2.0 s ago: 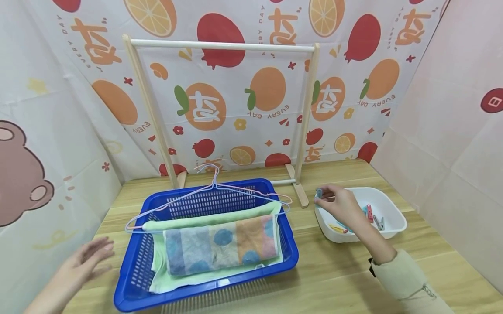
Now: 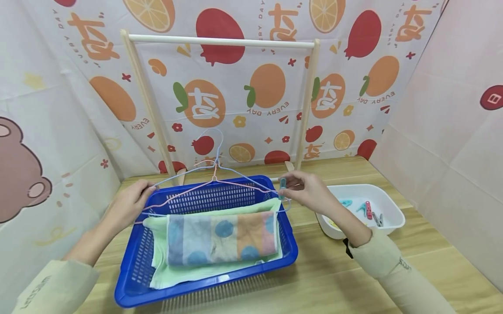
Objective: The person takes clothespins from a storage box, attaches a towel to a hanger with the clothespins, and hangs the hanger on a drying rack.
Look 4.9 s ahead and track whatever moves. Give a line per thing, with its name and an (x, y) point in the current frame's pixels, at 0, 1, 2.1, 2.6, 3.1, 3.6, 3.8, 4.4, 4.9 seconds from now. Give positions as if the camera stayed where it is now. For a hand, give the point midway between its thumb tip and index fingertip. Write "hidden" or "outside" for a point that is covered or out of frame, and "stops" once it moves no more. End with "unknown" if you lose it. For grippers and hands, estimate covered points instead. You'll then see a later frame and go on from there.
blue wire hanger: (216, 167) (215, 125) (224, 103) (217, 79) (212, 51) (216, 51) (220, 52) (225, 60) (226, 62)
striped towel with blue dots: (222, 238) (217, 209) (217, 205) (215, 192) (215, 173) (216, 172) (217, 172) (220, 173) (221, 174)
teal clothespin: (282, 188) (287, 171) (285, 146) (286, 134) (290, 115) (286, 113) (286, 113) (285, 121) (283, 127)
left hand: (140, 188) (130, 161) (130, 132) (117, 113) (103, 93) (110, 89) (115, 87) (122, 92) (124, 95)
right hand: (267, 187) (273, 170) (273, 143) (275, 127) (281, 108) (276, 105) (274, 105) (272, 110) (269, 116)

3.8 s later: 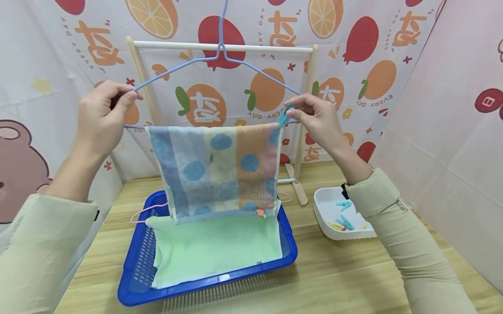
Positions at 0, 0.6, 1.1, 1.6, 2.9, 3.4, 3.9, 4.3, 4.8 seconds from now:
blue wire hanger: (222, 58) (227, 65) (227, 67) (226, 71) (221, 71) stops
teal clothespin: (285, 116) (284, 124) (283, 129) (282, 130) (279, 127) stops
left hand: (121, 92) (128, 96) (129, 99) (130, 104) stops
right hand: (274, 108) (272, 113) (269, 119) (269, 116) (301, 140) (318, 180) (330, 205) (331, 207) (330, 210)

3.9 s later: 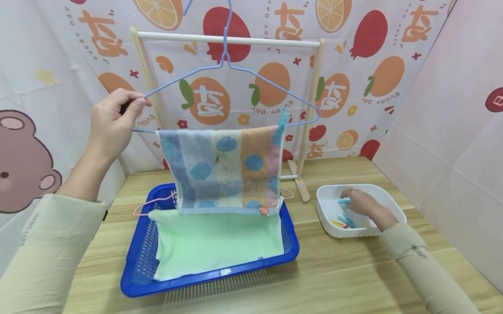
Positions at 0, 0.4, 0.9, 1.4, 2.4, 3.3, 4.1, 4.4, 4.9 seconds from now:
blue wire hanger: (226, 65) (227, 67) (227, 67) (228, 69) (232, 71) stops
teal clothespin: (345, 201) (344, 205) (343, 207) (344, 190) (308, 153) (247, 123) (203, 127) (187, 127) (173, 125)
left hand: (130, 99) (132, 100) (132, 100) (133, 99) (137, 102) stops
right hand: (332, 202) (333, 205) (332, 208) (328, 190) (293, 148) (235, 118) (189, 117) (171, 114) (157, 112)

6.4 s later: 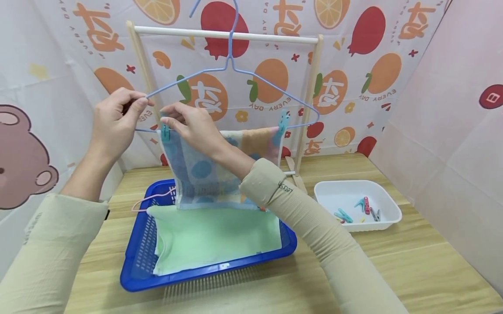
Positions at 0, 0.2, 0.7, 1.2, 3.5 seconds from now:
blue wire hanger: (229, 68) (230, 70) (224, 70) (220, 69) (309, 49)
striped towel with blue dots: (223, 170) (223, 170) (221, 170) (222, 170) (295, 139)
teal clothespin: (283, 121) (281, 121) (279, 122) (279, 122) (342, 109)
teal clothespin: (165, 130) (166, 130) (163, 128) (159, 129) (262, 88)
right hand: (146, 117) (147, 118) (192, 99) (277, 95) (351, 80)

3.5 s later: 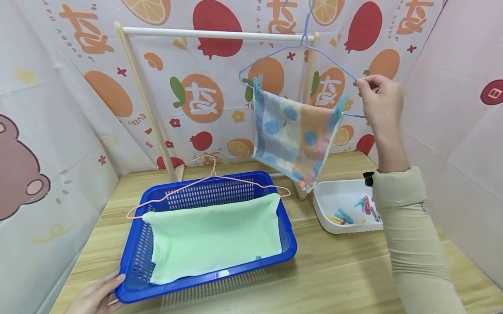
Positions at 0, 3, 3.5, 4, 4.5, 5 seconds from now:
blue wire hanger: (304, 46) (294, 83) stops
striped towel with blue dots: (292, 140) (282, 154) stops
teal clothespin: (340, 108) (322, 134) stops
teal clothespin: (257, 87) (250, 110) stops
teal clothespin: (344, 216) (344, 216) (344, 216) (342, 216) (342, 214) (342, 205)
right hand: (347, 78) (339, 117) (326, 195) (329, 219) (329, 219) (329, 204)

